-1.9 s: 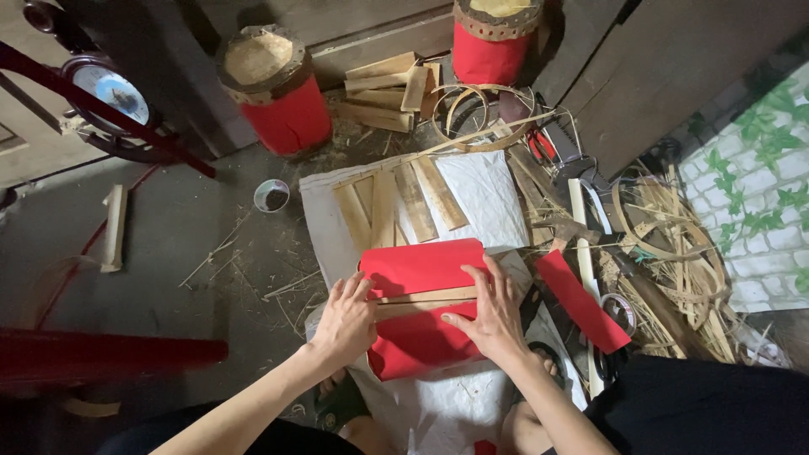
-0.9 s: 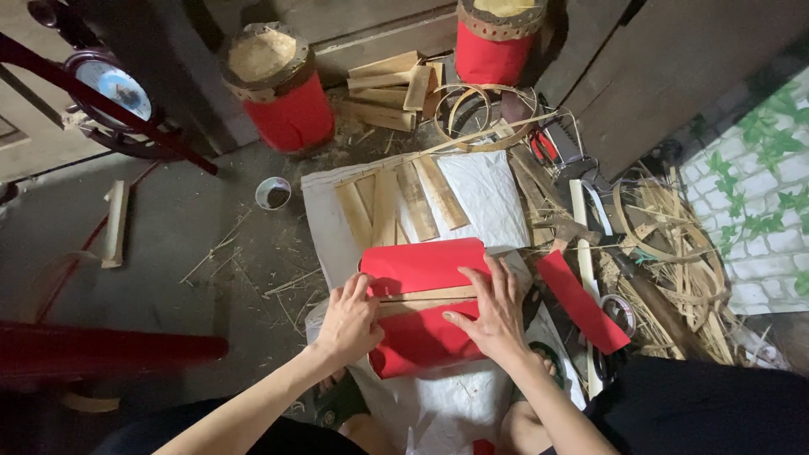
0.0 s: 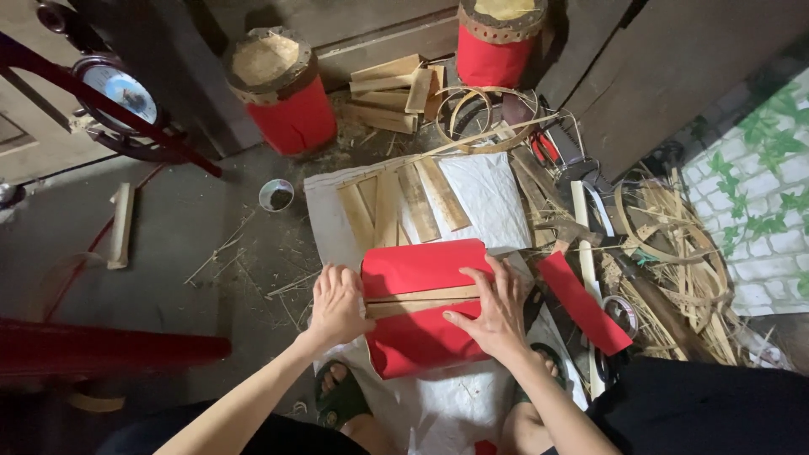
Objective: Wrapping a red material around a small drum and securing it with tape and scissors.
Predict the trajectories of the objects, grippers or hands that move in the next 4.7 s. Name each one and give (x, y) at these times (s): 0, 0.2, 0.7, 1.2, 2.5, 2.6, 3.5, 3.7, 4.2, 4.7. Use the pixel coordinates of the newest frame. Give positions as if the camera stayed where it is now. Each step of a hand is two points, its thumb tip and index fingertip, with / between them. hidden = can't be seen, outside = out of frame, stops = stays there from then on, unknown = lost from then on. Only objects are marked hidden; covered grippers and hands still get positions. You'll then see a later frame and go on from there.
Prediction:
red paper strip: (584, 303) (584, 303) (584, 303) (584, 303) (574, 317) (561, 321) (534, 329) stops
wooden drum shell wrapped in red paper: (427, 308) (428, 308) (429, 305) (429, 299) (435, 301) (434, 300) (434, 297) stops
left hand: (369, 325)/(356, 292) (383, 324)/(365, 291) (409, 313)/(410, 281) (440, 318)/(445, 287) stops
right hand: (444, 314)/(462, 271) (444, 316)/(462, 272) (447, 316)/(464, 273) (459, 308)/(467, 268) (616, 330)/(605, 334) (602, 332)/(600, 330) (582, 326)/(582, 324) (610, 312)/(605, 303) (607, 301)/(603, 302) (622, 301)/(630, 300)

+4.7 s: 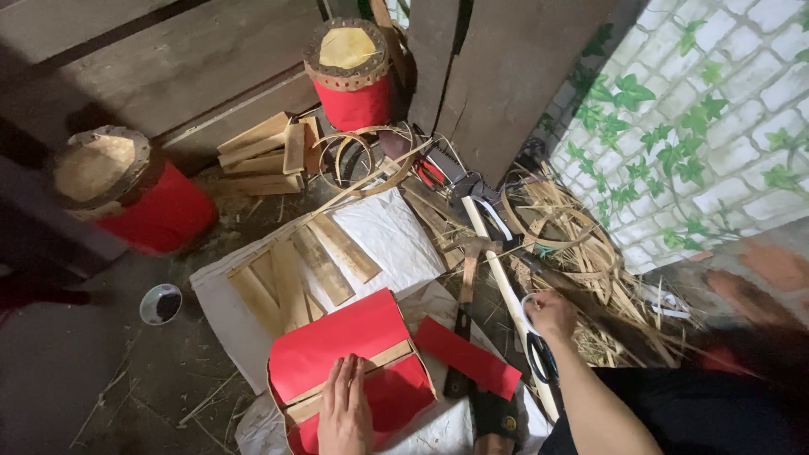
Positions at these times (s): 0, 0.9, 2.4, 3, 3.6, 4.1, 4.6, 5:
white tape roll: (536, 312) (413, 283) (371, 322) (369, 329) (365, 334) (366, 330) (355, 334) (347, 340)
wooden drum shell wrapped in red paper: (350, 372) (346, 385) (333, 397) stops
left hand: (366, 394)/(361, 361) (360, 403)/(360, 368) (349, 400)/(350, 372) (320, 398)/(324, 370) (329, 382)/(333, 364) (351, 380)/(352, 359) (351, 382)/(352, 368) (337, 391)/(334, 369)
right hand: (534, 302)/(541, 298) (429, 314)/(419, 304) (363, 366)/(361, 348) (366, 372)/(360, 356) (365, 371)/(355, 358) (365, 375)/(363, 360) (355, 389)/(351, 354) (344, 396)/(339, 363)

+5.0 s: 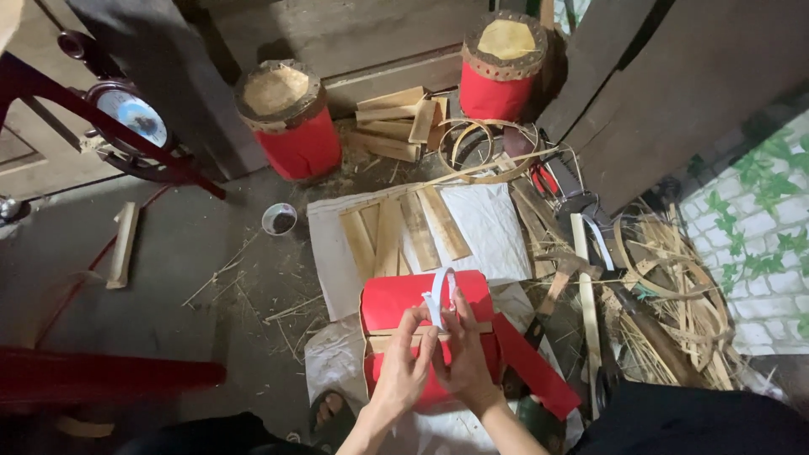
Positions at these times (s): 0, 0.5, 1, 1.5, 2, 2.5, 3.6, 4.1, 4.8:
white tape roll: (444, 297) (416, 290) (421, 292) (426, 291) (422, 294) (424, 294) (432, 295) stops
left hand: (435, 332)/(434, 314) (424, 331)/(422, 312) (425, 322)/(426, 313) (418, 322)/(420, 316) (377, 313)/(383, 298) (387, 327)/(389, 317) (374, 322)/(373, 325) (368, 318)/(367, 325) (366, 327)/(362, 326)
right hand: (429, 343)/(441, 310) (438, 332)/(443, 305) (451, 327)/(450, 305) (437, 330)/(443, 307) (431, 332)/(437, 316) (431, 331)/(436, 315) (423, 329)/(437, 321) stops

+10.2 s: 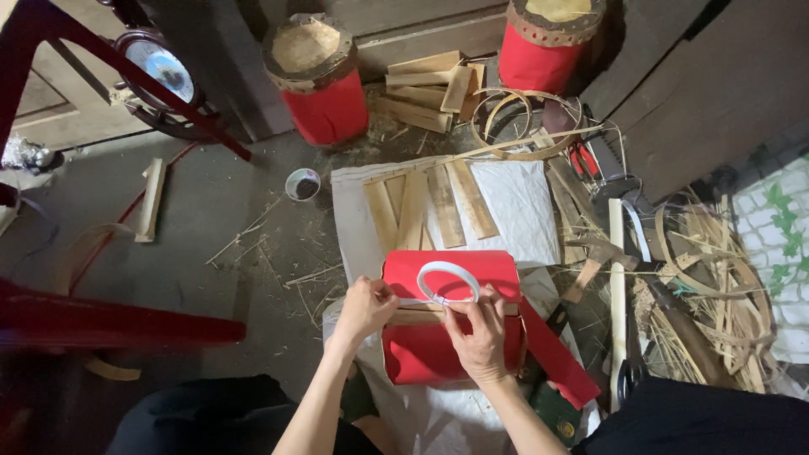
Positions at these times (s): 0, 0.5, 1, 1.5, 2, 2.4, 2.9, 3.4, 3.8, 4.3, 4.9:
white tape roll: (447, 283) (455, 275) (456, 274) (458, 281) (457, 286) (473, 281) (499, 283) (517, 282) (532, 290) (561, 303) (571, 298)
right hand: (446, 309)/(451, 305) (448, 307)/(451, 302) (446, 308)/(449, 298) (448, 307)/(474, 293) (464, 280)/(454, 271) (436, 300)/(439, 284) (463, 298)/(467, 289) (484, 303)/(491, 282) (493, 303)/(496, 285) (515, 297)/(521, 291) (524, 299)/(538, 302)

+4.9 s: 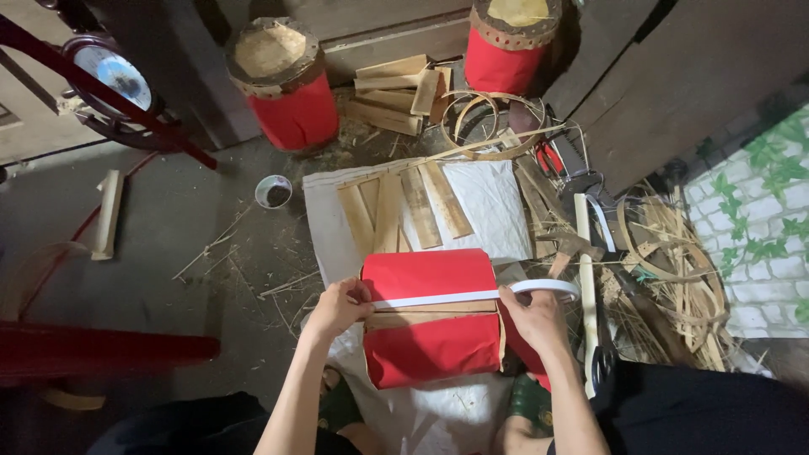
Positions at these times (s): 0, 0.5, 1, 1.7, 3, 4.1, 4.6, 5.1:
left hand: (371, 311)/(369, 300) (372, 311)/(370, 301) (371, 311)/(370, 299) (361, 293)/(371, 295) (460, 340)/(428, 294) (439, 337)/(409, 296) (426, 335)/(391, 298) (449, 333)/(417, 293)

